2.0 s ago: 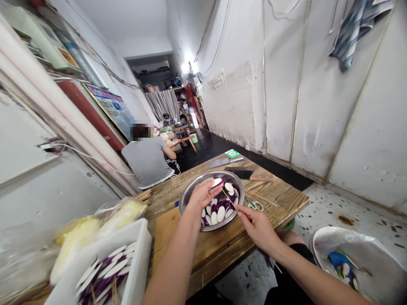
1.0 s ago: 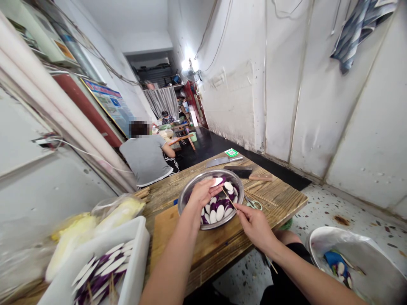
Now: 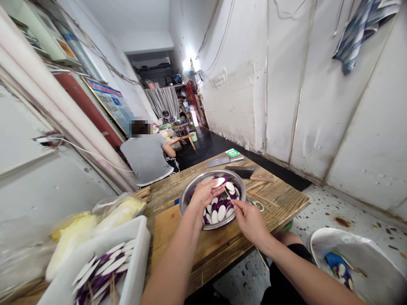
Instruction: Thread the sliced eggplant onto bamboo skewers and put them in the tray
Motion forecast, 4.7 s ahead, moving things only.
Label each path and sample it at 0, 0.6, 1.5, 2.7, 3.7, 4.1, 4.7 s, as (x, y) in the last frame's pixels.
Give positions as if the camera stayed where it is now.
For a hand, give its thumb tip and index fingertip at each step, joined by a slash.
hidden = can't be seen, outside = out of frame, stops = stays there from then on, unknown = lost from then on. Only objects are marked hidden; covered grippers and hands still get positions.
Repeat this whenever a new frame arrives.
bamboo skewer: (231, 200) (231, 200) (227, 191) (232, 189) (228, 197) stops
eggplant slice: (219, 182) (220, 182) (219, 181) (226, 178) (222, 190) stops
left hand: (220, 180)/(220, 180) (220, 180)/(220, 179) (220, 179)/(221, 178) (218, 185)/(215, 183) (208, 172)/(208, 170) stops
right hand: (236, 206)/(228, 202) (235, 204)/(229, 203) (226, 188)/(225, 192) (231, 183)/(229, 189) (229, 193)/(229, 201) stops

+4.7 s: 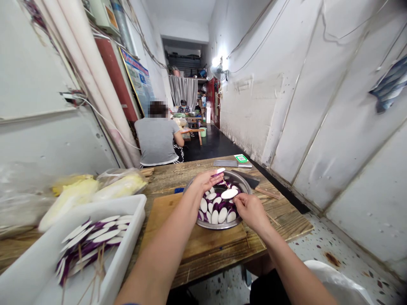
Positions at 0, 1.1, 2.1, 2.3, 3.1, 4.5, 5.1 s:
bamboo skewer: (234, 202) (234, 201) (234, 199) (233, 197) (243, 191) (228, 194) (227, 195)
eggplant slice: (229, 194) (229, 193) (229, 191) (229, 188) (241, 175) (222, 185) (221, 187)
eggplant slice: (220, 171) (223, 173) (225, 173) (226, 174) (244, 169) (223, 177) (221, 180)
left hand: (217, 172)/(219, 170) (219, 174)/(222, 171) (223, 174)/(224, 172) (225, 176)/(226, 174) (225, 184)/(227, 184) (212, 165)/(213, 165) (208, 164)/(208, 166)
right hand: (237, 199)/(235, 208) (237, 197)/(236, 207) (236, 196)/(234, 204) (236, 193)/(233, 199) (243, 181)/(238, 184) (230, 190)/(226, 196) (228, 192)/(225, 199)

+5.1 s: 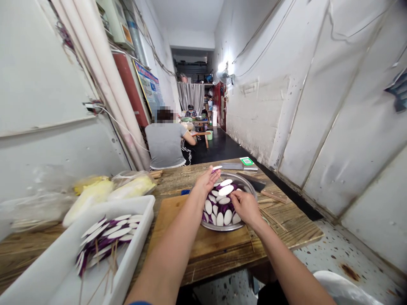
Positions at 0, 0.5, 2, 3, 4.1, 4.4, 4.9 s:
eggplant slice: (216, 169) (217, 169) (221, 171) (218, 170) (221, 172) (222, 171) (228, 172)
left hand: (213, 167)/(213, 168) (213, 167)/(214, 168) (217, 168)/(217, 170) (215, 168)/(215, 170) (219, 171)/(219, 173) (220, 171)/(220, 173) (225, 170)/(225, 173)

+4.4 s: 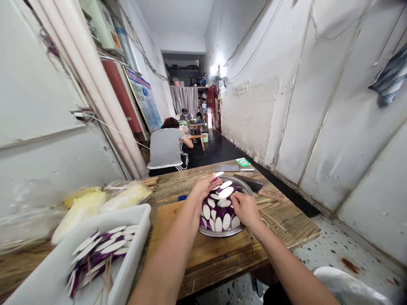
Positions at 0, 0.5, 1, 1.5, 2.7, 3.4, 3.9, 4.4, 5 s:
bamboo skewer: (231, 200) (231, 198) (233, 197) (233, 196) (233, 197) (238, 195) (239, 195) (237, 195) (232, 197)
eggplant slice: (226, 192) (226, 191) (228, 190) (228, 188) (228, 190) (235, 183) (236, 182) (234, 184) (227, 188)
eggplant slice: (226, 185) (227, 183) (229, 182) (229, 181) (229, 182) (237, 177) (238, 176) (236, 178) (228, 181)
eggplant slice: (218, 175) (224, 175) (226, 174) (226, 174) (228, 178) (235, 172) (236, 172) (234, 173) (227, 177)
eggplant slice: hidden hidden hidden hidden hidden hidden (224, 186) (219, 182) (214, 173)
left hand: (216, 174)/(216, 176) (221, 173)/(222, 176) (223, 174)/(221, 178) (224, 175)/(224, 175) (226, 178)/(226, 179) (232, 208)/(231, 205) (229, 185)/(227, 188) (223, 183)/(222, 178) (217, 176)/(215, 168)
right hand: (233, 197)/(231, 205) (233, 195)/(231, 202) (234, 194)/(230, 200) (235, 194)/(231, 201) (235, 195)/(231, 202) (239, 190)/(234, 193) (240, 190)/(234, 192) (238, 191)/(233, 193) (233, 194)/(228, 195)

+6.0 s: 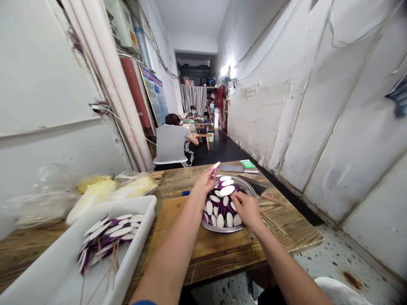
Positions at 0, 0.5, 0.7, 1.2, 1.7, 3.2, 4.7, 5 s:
bamboo skewer: (232, 198) (230, 199) (230, 200) (230, 200) (231, 200) (233, 199) (233, 185) (227, 183)
eggplant slice: (227, 191) (225, 192) (225, 192) (225, 193) (225, 193) (228, 191) (229, 177) (224, 176)
eggplant slice: (227, 183) (225, 184) (225, 185) (225, 185) (225, 186) (229, 183) (231, 170) (225, 168)
eggplant slice: (225, 178) (223, 180) (223, 181) (223, 181) (223, 182) (227, 179) (230, 166) (224, 164)
eggplant slice: (216, 166) (215, 170) (214, 170) (215, 171) (216, 172) (222, 172) (229, 162) (222, 160)
left hand: (214, 167)/(213, 167) (212, 169)/(213, 169) (211, 170)/(211, 170) (213, 170)/(212, 171) (214, 170)/(212, 171) (219, 173)/(220, 171) (229, 173)/(230, 173) (227, 172)/(226, 171)
right hand: (233, 196)/(229, 199) (232, 197)/(228, 203) (231, 197)/(228, 202) (232, 197)/(229, 204) (232, 198)/(230, 205) (235, 196)/(232, 202) (232, 182)/(229, 187) (228, 184)/(226, 188)

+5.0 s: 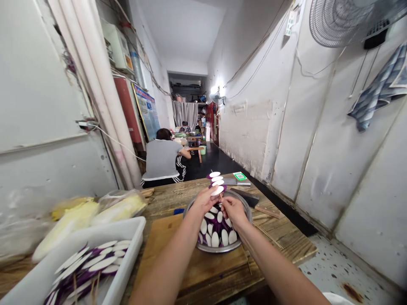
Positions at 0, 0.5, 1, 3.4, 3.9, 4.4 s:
bamboo skewer: (221, 197) (221, 199) (233, 191) hidden hidden hidden
eggplant slice: (217, 191) (217, 192) (227, 187) hidden hidden hidden
left hand: (220, 187)/(219, 186) (214, 181)/(219, 182) (213, 179)/(214, 181) unknown
right hand: (221, 198)/(220, 203) (224, 196)/(221, 198) (233, 194)/(231, 195) (148, 219)/(155, 226) (270, 232)/(272, 236) (277, 229)/(276, 233)

